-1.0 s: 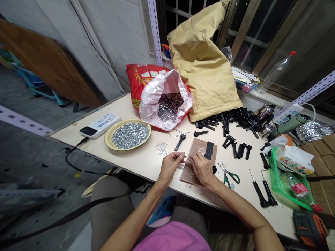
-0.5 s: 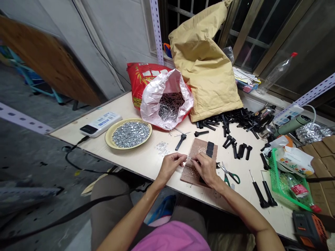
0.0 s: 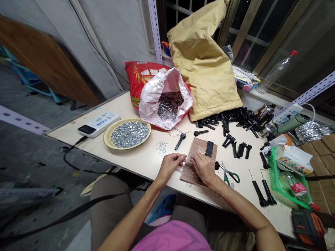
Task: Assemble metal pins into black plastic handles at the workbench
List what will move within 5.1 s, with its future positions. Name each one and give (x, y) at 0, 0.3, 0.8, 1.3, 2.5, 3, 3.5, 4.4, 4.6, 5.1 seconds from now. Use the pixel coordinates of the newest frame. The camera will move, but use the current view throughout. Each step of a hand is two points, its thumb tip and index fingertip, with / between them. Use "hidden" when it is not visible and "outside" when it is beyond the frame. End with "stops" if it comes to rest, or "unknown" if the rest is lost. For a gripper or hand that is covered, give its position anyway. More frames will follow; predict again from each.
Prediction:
black plastic handle with metal pin: (206, 164) (205, 164) (205, 162) (203, 164) (205, 164) (203, 164) (200, 170) (200, 169) (205, 165) (200, 174)
right hand: (191, 159)/(191, 161) (191, 158)/(192, 162) (190, 158)/(190, 161) (189, 158)/(189, 159) (191, 159)/(190, 162) (190, 160)/(191, 162) (186, 158)/(191, 166) (190, 161)/(191, 166) (191, 161)/(191, 167) (187, 162)/(189, 169)

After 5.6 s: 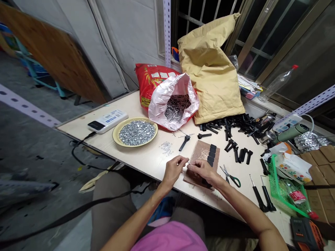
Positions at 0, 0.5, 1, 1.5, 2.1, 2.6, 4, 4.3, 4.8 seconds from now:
black plastic handle with metal pin: (202, 176) (201, 165) (198, 163) (196, 164) (204, 167) (198, 165) (203, 167) (204, 166) (200, 175)
left hand: (189, 159)/(186, 164) (184, 154)/(182, 160) (183, 155)/(182, 158) (183, 155)/(183, 158) (185, 157)/(185, 159) (184, 158)/(185, 162) stops
right hand: (186, 164)/(189, 170) (189, 161)/(190, 165) (190, 160)/(187, 160) (188, 161)/(183, 161) (189, 162)/(186, 162) (189, 161)/(186, 164) (189, 162)/(187, 164) (189, 163)/(188, 164) (188, 162)/(187, 169)

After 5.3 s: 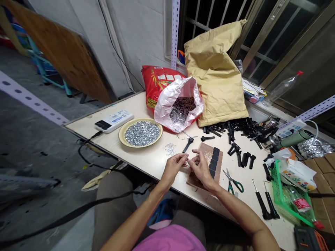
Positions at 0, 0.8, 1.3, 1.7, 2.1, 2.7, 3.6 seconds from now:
black plastic handle with metal pin: (198, 169) (174, 177) (164, 174) (166, 171) (171, 173) (170, 177) hidden
left hand: (188, 156)/(188, 156) (183, 157)/(183, 155) (172, 153)/(174, 154) (172, 154)/(176, 152) (179, 158)/(182, 153) (181, 160)/(183, 153) (183, 164)/(186, 160)
right hand: (188, 160)/(191, 151) (183, 151)/(183, 147) (177, 146)/(174, 148) (176, 146)/(178, 146) (181, 149)/(186, 148) (185, 155)/(182, 157) (186, 158)/(180, 160)

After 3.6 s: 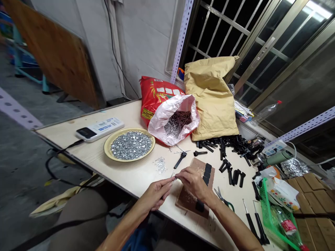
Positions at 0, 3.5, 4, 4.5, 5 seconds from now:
black plastic handle with metal pin: hidden hidden hidden (194, 211) (222, 204)
right hand: (178, 177)/(172, 178) (182, 195)/(182, 189) (189, 186)/(188, 190) (197, 195)/(189, 191) (215, 175)/(212, 177)

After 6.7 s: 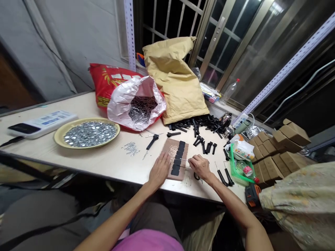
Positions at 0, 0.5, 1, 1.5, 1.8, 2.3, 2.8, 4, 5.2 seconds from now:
black plastic handle with metal pin: (195, 168) (267, 228) hidden hidden hidden hidden hidden hidden hidden
black plastic handle with metal pin: (152, 142) (152, 142) (152, 142) (154, 137) (164, 130) (175, 143) (178, 151) (174, 153) (176, 161)
left hand: (168, 162)/(170, 155) (168, 164)/(168, 157) (169, 161)/(174, 152) (169, 163)/(173, 155) (156, 159)/(164, 153) (138, 148)/(142, 147) (136, 149)/(140, 152) (161, 149)/(158, 152) (168, 152)/(165, 157)
right hand: (190, 160)/(191, 163) (254, 216)/(252, 220) (190, 156)/(184, 154) (152, 146)/(149, 148) (154, 127)/(150, 129) (173, 142)/(168, 138) (171, 149)/(167, 147) (167, 152)/(162, 153) (169, 158)/(166, 163)

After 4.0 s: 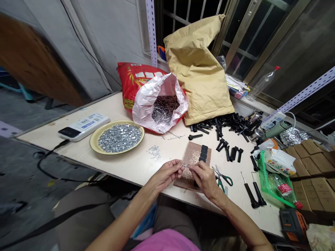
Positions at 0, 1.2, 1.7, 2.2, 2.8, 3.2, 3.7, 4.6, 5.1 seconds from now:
black plastic handle with metal pin: (199, 169) (201, 178) (201, 181) (200, 174) (201, 172) (220, 166) (217, 177) (217, 162) (218, 173)
left hand: (186, 165)/(182, 165) (194, 170)/(189, 171) (195, 174)/(191, 174) (189, 165)/(186, 164) (192, 164)/(189, 167) (192, 168)/(192, 160) (192, 173)/(194, 161) stops
right hand: (192, 169)/(186, 167) (193, 172)/(190, 177) (191, 178)/(193, 176) (193, 171)/(191, 168) (195, 168)/(193, 171) (210, 158)/(208, 159) (205, 171)/(203, 175) (205, 160)/(203, 167) (206, 170)/(205, 172)

